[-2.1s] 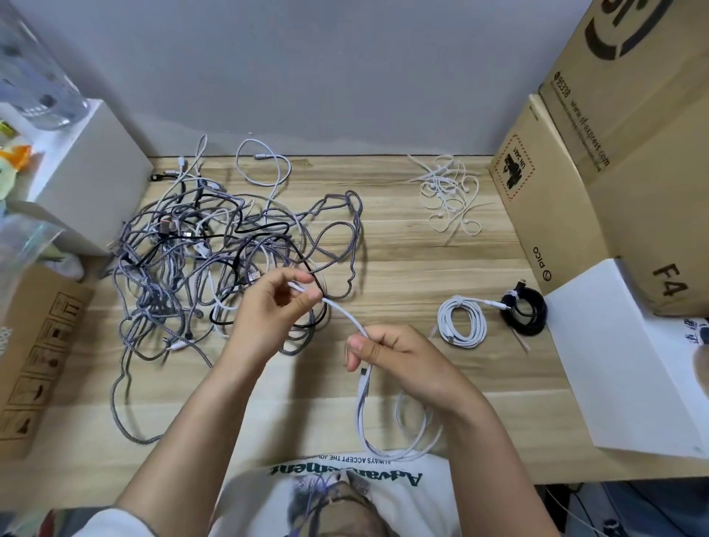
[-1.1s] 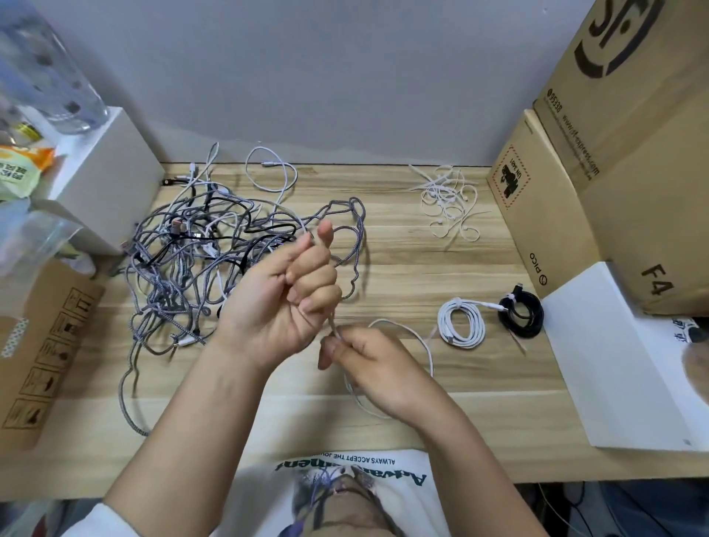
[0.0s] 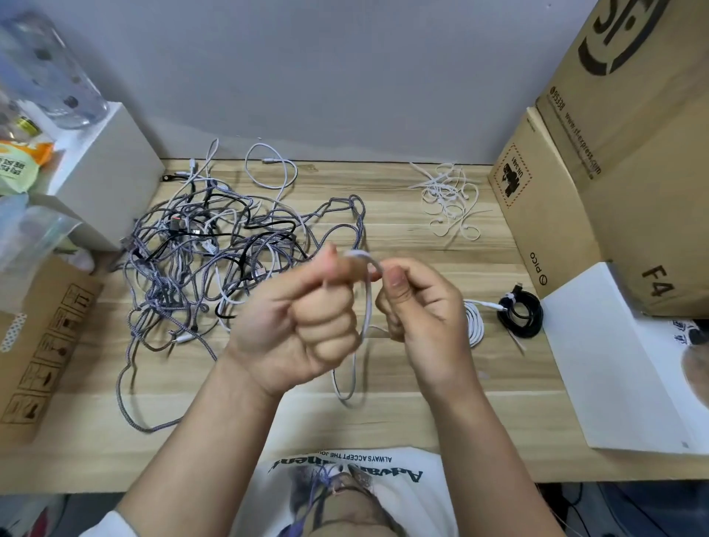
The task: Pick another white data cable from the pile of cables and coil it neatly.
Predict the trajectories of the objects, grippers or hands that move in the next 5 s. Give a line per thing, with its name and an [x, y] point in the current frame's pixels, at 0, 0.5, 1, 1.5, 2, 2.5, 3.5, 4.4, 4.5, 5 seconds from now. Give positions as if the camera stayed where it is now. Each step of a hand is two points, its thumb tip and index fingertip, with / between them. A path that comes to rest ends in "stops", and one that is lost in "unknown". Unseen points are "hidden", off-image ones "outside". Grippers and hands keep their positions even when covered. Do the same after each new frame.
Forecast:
white data cable: [367, 293] [333, 308] [357, 329] [356, 264] [348, 287] [368, 336] [350, 280] [320, 257] [328, 271] [365, 295]
left hand: [364, 252]/[376, 270] [346, 265]/[365, 247] [382, 295]/[398, 330] [348, 230]/[378, 235] [367, 272]/[383, 240] [383, 277]/[412, 360] [373, 270]/[383, 244] [320, 209]/[386, 231] [282, 209]/[372, 232] [377, 310]/[393, 301]
right hand: [375, 262]/[361, 281] [334, 342]/[343, 348] [345, 339]/[355, 340] [361, 296]/[345, 326] [334, 341]/[346, 373] [353, 335]/[384, 340] [336, 349]/[351, 369] [361, 318]/[343, 324] [345, 334]/[335, 334] [355, 353]/[346, 361]

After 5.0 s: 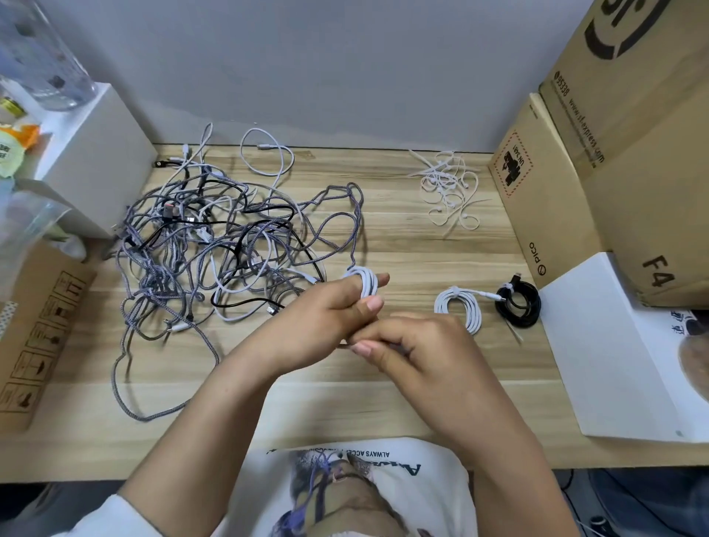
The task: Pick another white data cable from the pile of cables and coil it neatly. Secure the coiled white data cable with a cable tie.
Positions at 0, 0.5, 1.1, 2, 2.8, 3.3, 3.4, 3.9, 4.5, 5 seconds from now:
white data cable: [363, 285] [379, 323] [387, 249] [369, 218] [348, 252] [351, 256] [351, 257] [352, 261] [358, 258] [360, 268]
translucent white cable tie: hidden hidden hidden hidden [433, 264] [357, 312] [361, 325] [382, 351] [370, 292] [367, 292]
left hand: [376, 299]/[391, 290] [383, 262]/[367, 355] [379, 200]/[363, 271] [353, 209]/[364, 220] [339, 234]/[343, 256] [367, 277]/[355, 290] [365, 278]/[357, 288] [366, 288]/[347, 304] [374, 268]/[364, 254] [376, 277]/[372, 277]
right hand: [353, 342]/[344, 351] [353, 324]/[373, 294] [360, 209]/[380, 272] [435, 217]/[441, 211] [452, 226]/[446, 229] [356, 280]/[361, 292] [356, 284]/[367, 303] [361, 297]/[367, 304] [367, 287]/[399, 316] [359, 287]/[380, 311]

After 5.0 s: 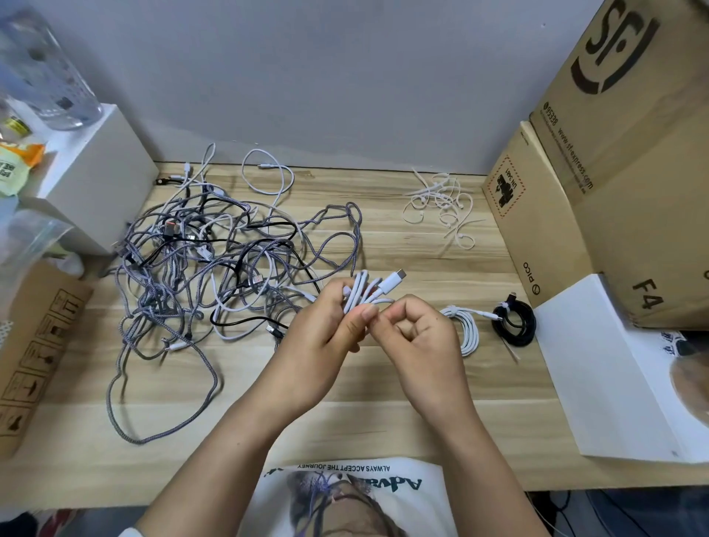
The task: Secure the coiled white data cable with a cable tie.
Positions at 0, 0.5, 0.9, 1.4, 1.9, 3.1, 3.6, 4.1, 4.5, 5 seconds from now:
white data cable: [364, 291] [357, 286] [359, 285] [364, 289] [370, 293] [397, 329] [340, 298] [353, 304] [355, 316] [355, 296]
translucent white cable tie: [372, 314] [365, 320] [369, 302] [378, 309] [370, 305] [357, 325] [353, 335] [359, 334] [366, 345] [359, 323]
left hand: [382, 300]/[376, 300] [362, 293]/[370, 308] [366, 282]/[365, 314] [362, 286]/[368, 318] [375, 288]/[374, 324] [391, 338]/[405, 357] [339, 306]/[336, 324] [355, 311]/[354, 330] [371, 337]/[351, 347] [356, 296]/[356, 316]
right hand: [364, 309]/[385, 334] [368, 322]/[360, 321] [408, 319]/[355, 339] [395, 307]/[403, 353] [388, 303]/[395, 350] [362, 314]/[363, 292] [360, 318]/[370, 368] [359, 341]/[350, 354] [360, 341]/[357, 357] [353, 331]/[358, 351]

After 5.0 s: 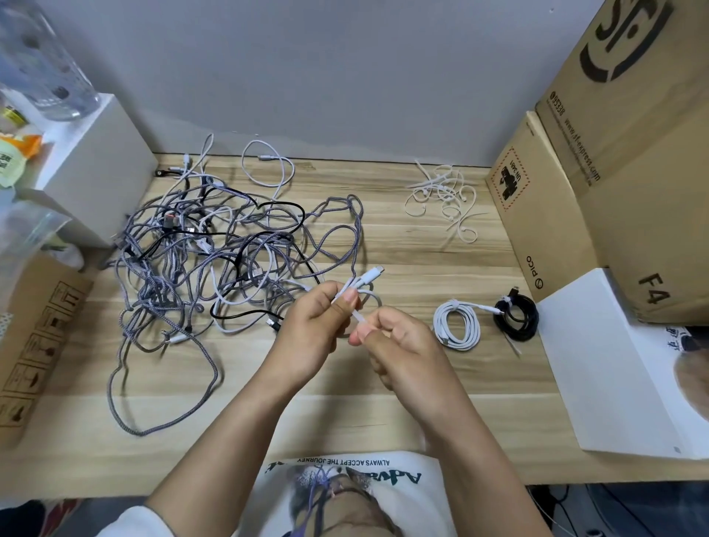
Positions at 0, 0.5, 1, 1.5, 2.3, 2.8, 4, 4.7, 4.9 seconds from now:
white data cable: [354, 290] [362, 295] [378, 320] [386, 337] [377, 340] [364, 356] [395, 374] [444, 375] [457, 368]
translucent white cable tie: [359, 318] [420, 298] [402, 300] [398, 337] [373, 350] hidden [377, 348] [439, 361] [445, 357]
left hand: [355, 290]/[356, 310] [377, 299]/[360, 320] [398, 325]/[392, 337] [410, 352]/[389, 365] [392, 370]/[368, 361] [385, 372]/[367, 367] [388, 383]/[381, 384] [436, 374]/[427, 377] [443, 373]/[450, 364]
right hand: [352, 325]/[357, 346] [429, 295]/[422, 331] [421, 316]/[439, 335] [418, 345]/[434, 363] [372, 344]/[394, 360] [349, 354]/[354, 350] [370, 357]/[366, 343] [435, 373]/[428, 359] [452, 366]/[448, 354]

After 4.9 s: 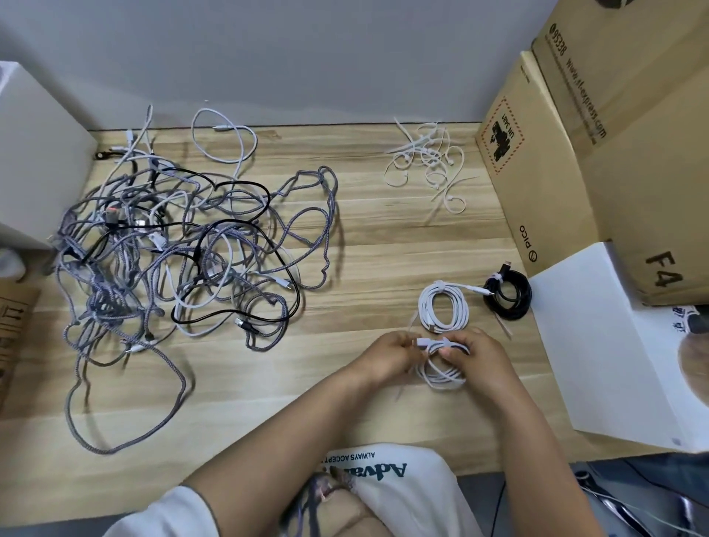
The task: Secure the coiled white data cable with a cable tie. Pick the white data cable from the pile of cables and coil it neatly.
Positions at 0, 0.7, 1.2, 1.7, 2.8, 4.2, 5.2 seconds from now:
white data cable: [441, 363] [451, 317] [448, 313] [451, 333] stops
translucent white cable tie: [430, 347] [420, 315] [410, 314] [404, 336] stops
white data cable: [213, 241] [213, 241] [213, 241] [213, 241] [235, 262] [289, 292] [319, 281]
left hand: [429, 365]/[436, 352] [438, 366]/[449, 323] [440, 365]/[448, 309] [319, 326]/[328, 305] [269, 327]/[271, 288] [275, 263]/[293, 266] [291, 284]/[325, 267]
right hand: [439, 353]/[434, 340] [457, 323]/[465, 315] [462, 301]/[463, 291] [345, 310]/[335, 299] [291, 242]/[284, 247] [255, 299]/[278, 316] [295, 257]/[275, 282]

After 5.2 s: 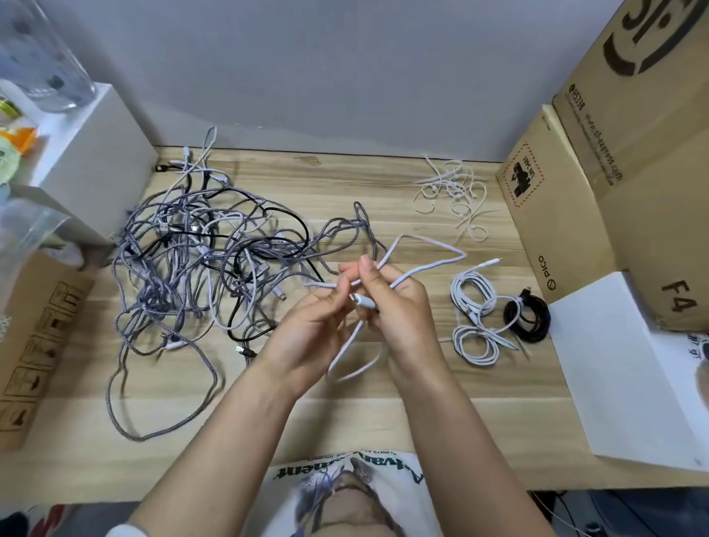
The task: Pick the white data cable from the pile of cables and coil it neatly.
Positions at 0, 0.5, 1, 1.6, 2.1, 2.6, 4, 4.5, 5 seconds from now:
white data cable: [371, 282] [406, 288] [363, 348] [343, 360] [354, 323] [389, 332] [379, 297] [356, 308] [369, 331]
left hand: [359, 277]/[382, 268] [250, 262]/[257, 258] [300, 259]/[291, 250] [345, 304]/[338, 295] [361, 275]/[364, 269] [372, 263]/[390, 291] [386, 268]/[452, 286] [363, 244]/[381, 241] [381, 292]/[365, 318]
right hand: [357, 258]/[341, 276] [443, 227]/[447, 293] [378, 268]/[388, 307] [338, 323]/[342, 299] [370, 287]/[357, 314] [384, 253]/[377, 287] [408, 262]/[402, 265] [347, 326]/[359, 354] [367, 334]/[384, 350]

